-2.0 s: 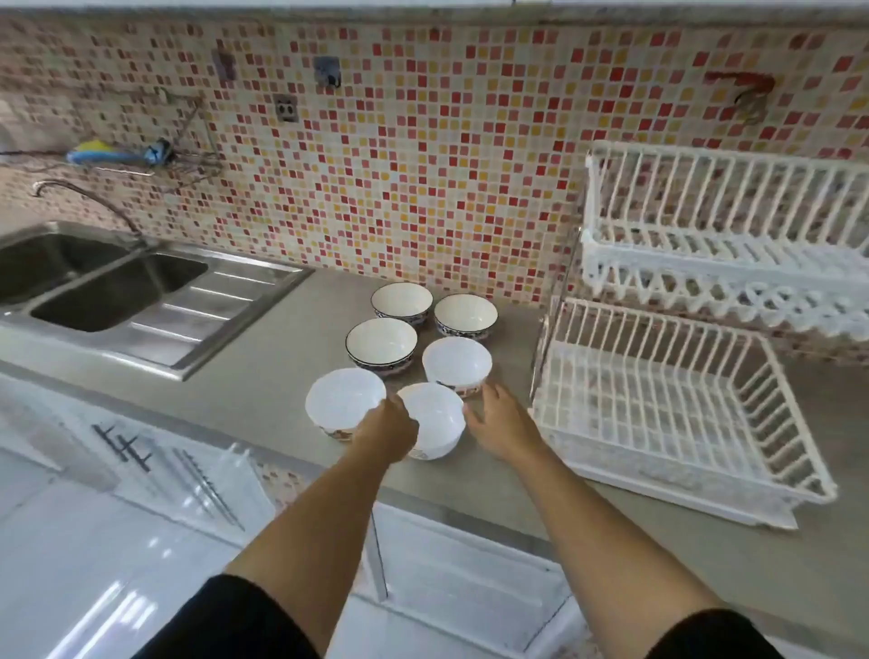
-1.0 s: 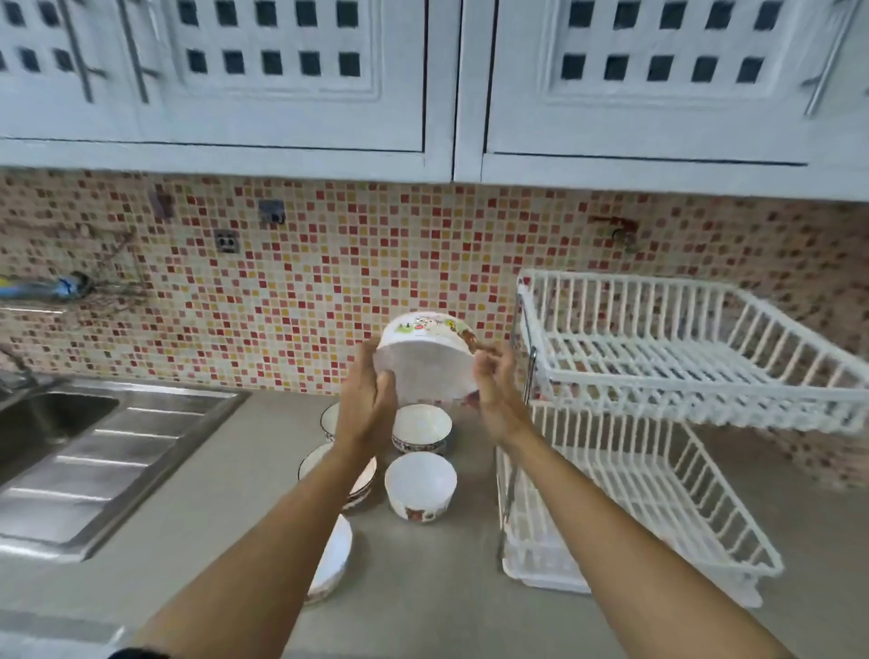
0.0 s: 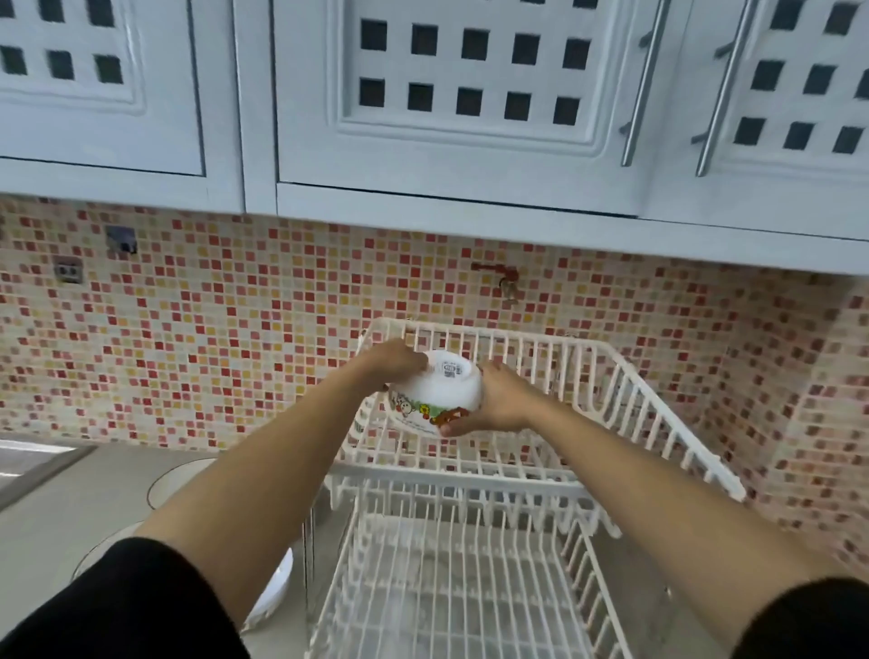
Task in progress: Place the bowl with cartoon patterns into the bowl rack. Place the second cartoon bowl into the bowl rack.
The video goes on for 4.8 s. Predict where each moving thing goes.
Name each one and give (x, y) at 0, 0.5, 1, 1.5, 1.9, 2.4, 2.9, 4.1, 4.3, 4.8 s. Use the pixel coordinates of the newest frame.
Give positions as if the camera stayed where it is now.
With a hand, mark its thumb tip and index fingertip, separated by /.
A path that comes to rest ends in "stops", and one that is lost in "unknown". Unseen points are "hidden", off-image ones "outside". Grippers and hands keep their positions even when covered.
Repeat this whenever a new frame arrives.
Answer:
white cartoon bowl with green band: (436, 393) (436, 400) (418, 414) stops
white cartoon bowl with bear figures: outside outside outside outside outside (112, 347) (403, 278) (434, 395) stops
left hand: (426, 366)/(414, 373) (428, 352)/(407, 356) (200, 337)/(196, 337) outside outside (56, 353)/(58, 322) (350, 245)/(356, 248) (427, 343)/(396, 336) (370, 322)/(349, 309) (171, 447)/(179, 431)
right hand: (440, 436)/(456, 386) (445, 443)/(471, 374) (226, 356)/(243, 307) outside/(120, 641) outside (206, 308)/(158, 343) (421, 273)/(456, 254) (451, 387)/(471, 343) (402, 344)/(427, 308) (200, 437)/(239, 402)

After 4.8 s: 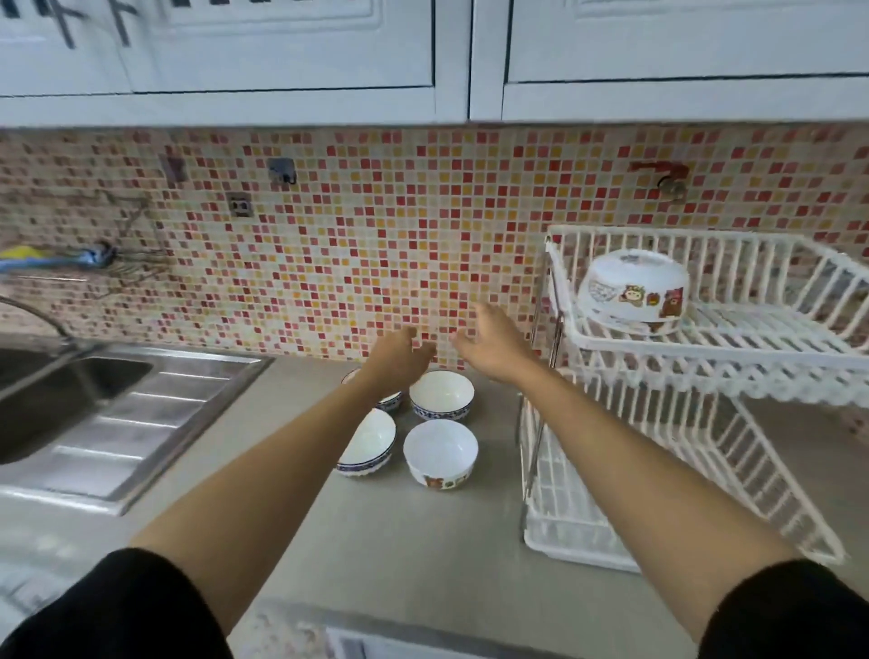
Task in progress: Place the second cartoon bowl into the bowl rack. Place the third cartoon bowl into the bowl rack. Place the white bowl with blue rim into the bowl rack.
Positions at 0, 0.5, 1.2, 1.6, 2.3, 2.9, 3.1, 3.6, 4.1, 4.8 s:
white cartoon bowl with brown bear: (440, 454) (439, 455) (442, 464) (432, 462) (722, 227) (659, 293) (653, 295) stops
left hand: (436, 339)/(424, 330) (414, 453)/(404, 466) (409, 475)/(402, 462) (391, 453)/(384, 467) (697, 239)/(670, 192) (651, 243)/(639, 250) (647, 248)/(630, 255) (634, 224)/(599, 215) (422, 328)/(406, 306) (339, 439)/(318, 430)
right hand: (449, 333)/(463, 306) (467, 440)/(485, 432) (463, 440)/(473, 454) (458, 454)/(479, 472) (813, 240)/(818, 152) (695, 344)/(698, 242) (688, 344)/(693, 243) (695, 317)/(717, 227) (459, 323)/(475, 280) (375, 423)/(399, 402)

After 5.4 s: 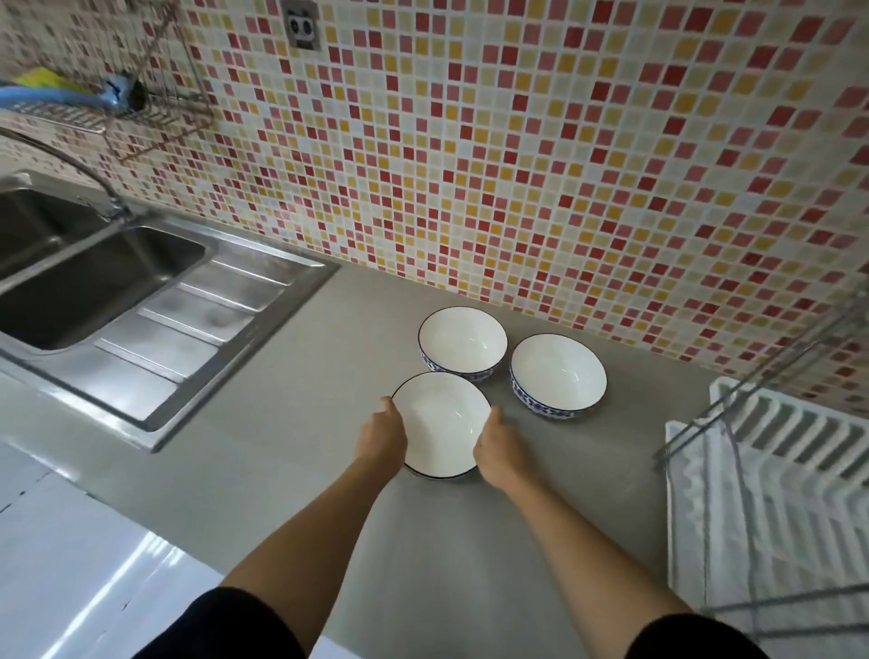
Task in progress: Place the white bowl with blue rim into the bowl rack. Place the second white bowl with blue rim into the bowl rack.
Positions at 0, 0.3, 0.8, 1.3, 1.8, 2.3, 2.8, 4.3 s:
blue-rimmed bowl with geometric band: (440, 424) (448, 436) outside hidden hidden outside outside outside
left hand: (378, 436)/(383, 413) (368, 444)/(381, 414) (634, 605)/(599, 394) unknown
right hand: (490, 437)/(494, 417) (514, 461)/(515, 424) unknown

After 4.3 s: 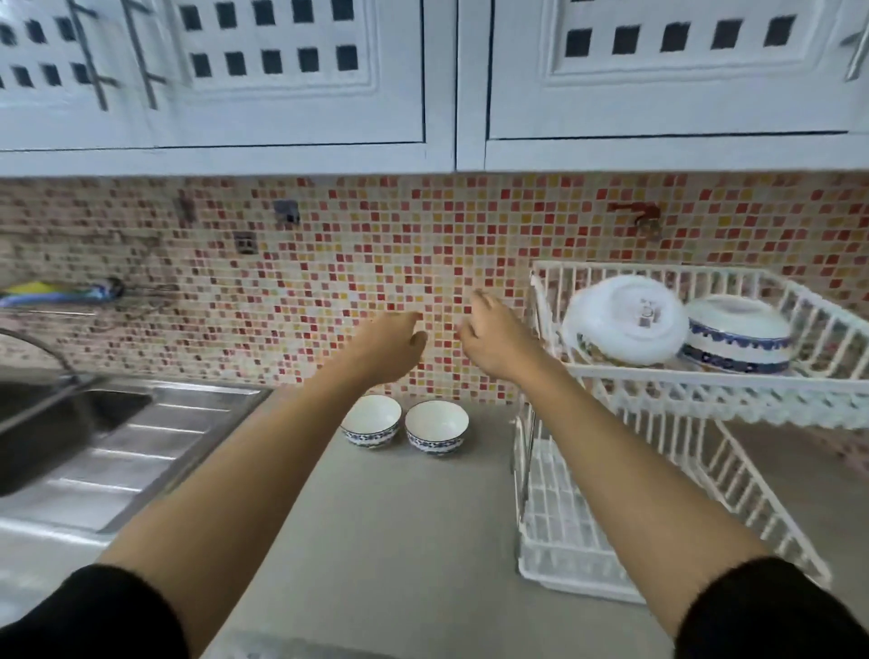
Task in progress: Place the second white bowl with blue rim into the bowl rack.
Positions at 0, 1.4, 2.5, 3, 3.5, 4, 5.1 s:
blue-rimmed floral bowl: (437, 427) (436, 431) (588, 234) (857, 214) (768, 300) (746, 323) (734, 321)
left hand: (422, 334)/(412, 323) (411, 447)/(399, 437) (515, 244)/(517, 251) outside/(760, 210) (768, 321)/(746, 259) (748, 345)/(716, 289) (482, 289)/(459, 266)
right hand: (458, 320)/(473, 290) (461, 445)/(472, 446) (710, 219)/(661, 230) outside (830, 339)/(784, 254) (801, 352)/(749, 284) (500, 276)/(508, 242)

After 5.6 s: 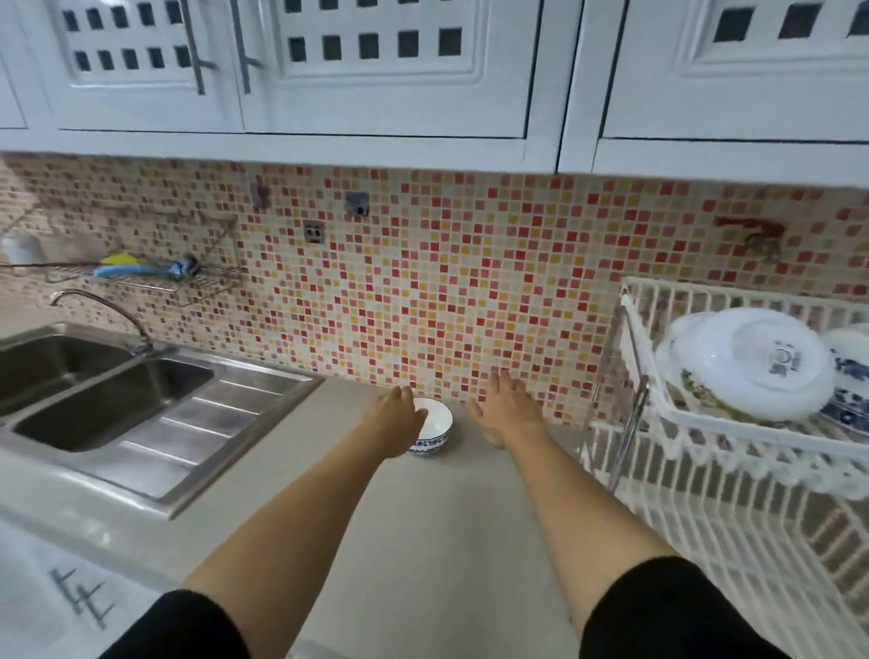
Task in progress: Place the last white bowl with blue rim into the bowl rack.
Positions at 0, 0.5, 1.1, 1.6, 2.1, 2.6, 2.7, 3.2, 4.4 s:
blue-rimmed floral bowl: (430, 425) (430, 425) (421, 423) (424, 408) (442, 384) (679, 209) (831, 195) outside outside
left hand: (421, 406)/(404, 391) (406, 417)/(388, 417) (388, 433)/(382, 425) (391, 429)/(381, 397) (411, 337)/(388, 329) (594, 158)/(564, 156) (705, 162)/(660, 142) outside outside
right hand: (469, 397)/(495, 373) (446, 413)/(467, 411) (451, 431)/(457, 425) (462, 423)/(468, 414) (500, 386)/(497, 372) (865, 201)/(807, 213) outside outside outside

